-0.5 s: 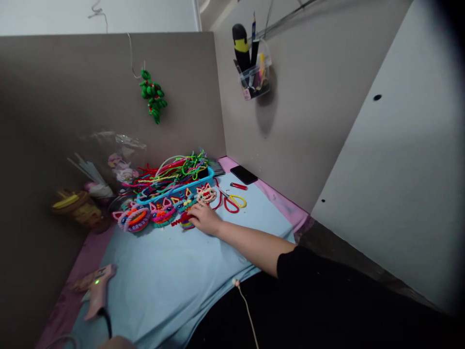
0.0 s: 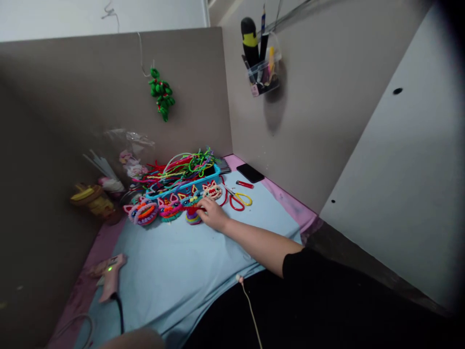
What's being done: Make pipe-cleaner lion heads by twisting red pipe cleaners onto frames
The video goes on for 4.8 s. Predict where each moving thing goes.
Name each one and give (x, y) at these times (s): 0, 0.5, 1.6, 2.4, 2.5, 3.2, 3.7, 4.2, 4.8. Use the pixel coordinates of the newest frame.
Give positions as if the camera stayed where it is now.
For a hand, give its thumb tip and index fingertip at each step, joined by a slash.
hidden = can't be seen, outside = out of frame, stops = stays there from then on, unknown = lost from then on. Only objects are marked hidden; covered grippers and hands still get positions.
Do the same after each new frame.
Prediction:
right hand: (199, 209)/(198, 208) (201, 211)/(204, 212) (207, 214)/(206, 215) (202, 213)/(199, 212) (203, 212)/(199, 210) (203, 213)/(199, 215) (203, 214)/(200, 215) (203, 212)/(197, 212) (203, 214)/(198, 216)

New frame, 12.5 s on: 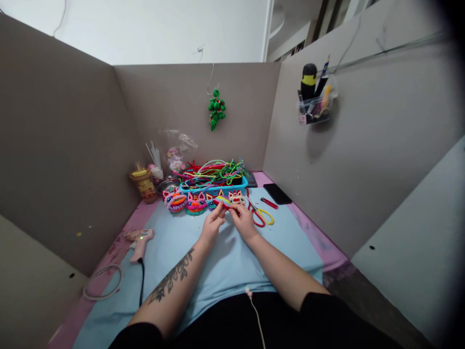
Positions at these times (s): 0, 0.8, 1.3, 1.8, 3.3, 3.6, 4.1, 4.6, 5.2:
multicolored pipe-cleaner lion head frame: (223, 202) (225, 202) (225, 202) (224, 202) (220, 220) (217, 215) (217, 206) (214, 205) (217, 209)
twisted red pipe cleaner: (225, 207) (226, 207) (227, 207) (226, 207) (224, 214) (221, 218) (220, 214) (214, 222) (230, 208)
left hand: (224, 221)/(223, 202) (227, 223)/(227, 203) (226, 222)/(227, 203) (226, 223)/(227, 204) (216, 207)/(216, 210) (212, 204)/(219, 207) (210, 207)/(208, 200) (207, 206)/(205, 197) (212, 206)/(213, 204)
right hand: (232, 209)/(228, 208) (232, 209)/(232, 208) (233, 208)/(231, 208) (233, 208)/(232, 209) (226, 215)/(223, 212) (224, 218)/(221, 215) (226, 218)/(223, 213) (219, 229)/(214, 225) (227, 208)/(228, 205)

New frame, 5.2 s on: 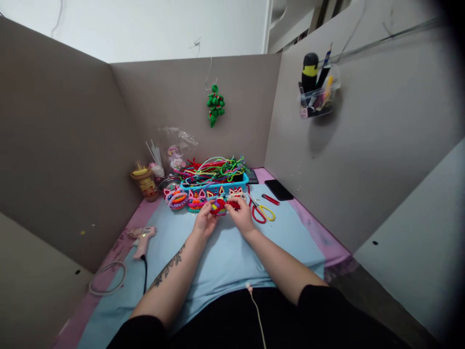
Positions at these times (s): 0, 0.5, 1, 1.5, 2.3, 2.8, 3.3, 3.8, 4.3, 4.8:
twisted red pipe cleaner: (230, 205) (230, 206) (225, 206) (225, 205) (226, 204) (224, 206) stops
left hand: (212, 204)/(213, 201) (213, 206)/(213, 198) (217, 214)/(213, 196) (218, 212)/(214, 196) (223, 211)/(221, 200) (217, 207)/(215, 197) (216, 207)/(217, 200) (208, 201)/(217, 199) (220, 211)/(215, 197) (220, 211)/(213, 197)
right hand: (227, 205)/(228, 202) (226, 206)/(227, 205) (226, 207)/(227, 208) (226, 207)/(226, 206) (233, 203)/(232, 201) (228, 210)/(226, 207) (227, 211)/(223, 210) stops

